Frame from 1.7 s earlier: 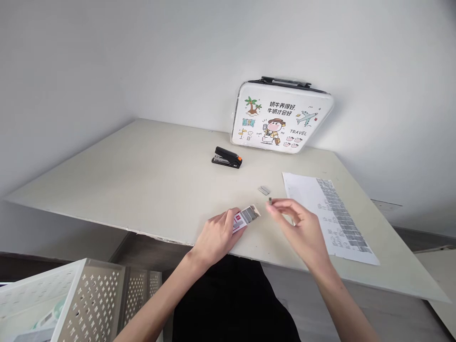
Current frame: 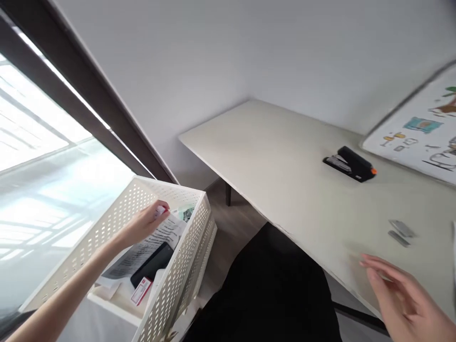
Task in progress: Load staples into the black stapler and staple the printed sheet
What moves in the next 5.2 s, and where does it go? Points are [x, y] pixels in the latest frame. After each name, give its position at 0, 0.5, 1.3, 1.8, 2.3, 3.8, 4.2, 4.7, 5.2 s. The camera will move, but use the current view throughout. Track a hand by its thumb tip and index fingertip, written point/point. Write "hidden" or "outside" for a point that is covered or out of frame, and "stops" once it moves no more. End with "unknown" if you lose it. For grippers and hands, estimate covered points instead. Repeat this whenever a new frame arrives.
strip of staples: [398, 238] [398, 238] [398, 238] [399, 221] [402, 208] [412, 206] stops
black stapler: [351, 164] [351, 164] [351, 164] [351, 164] [361, 151] [383, 234] [389, 233] [394, 244] [400, 252]
left hand: [172, 210]/[169, 210] [189, 227]/[189, 224] [225, 191]/[224, 186] [357, 182]/[362, 180] [357, 149]/[364, 142] [383, 233]/[370, 226] [384, 233]/[369, 225] [378, 228]/[370, 223] [363, 222]/[358, 221]

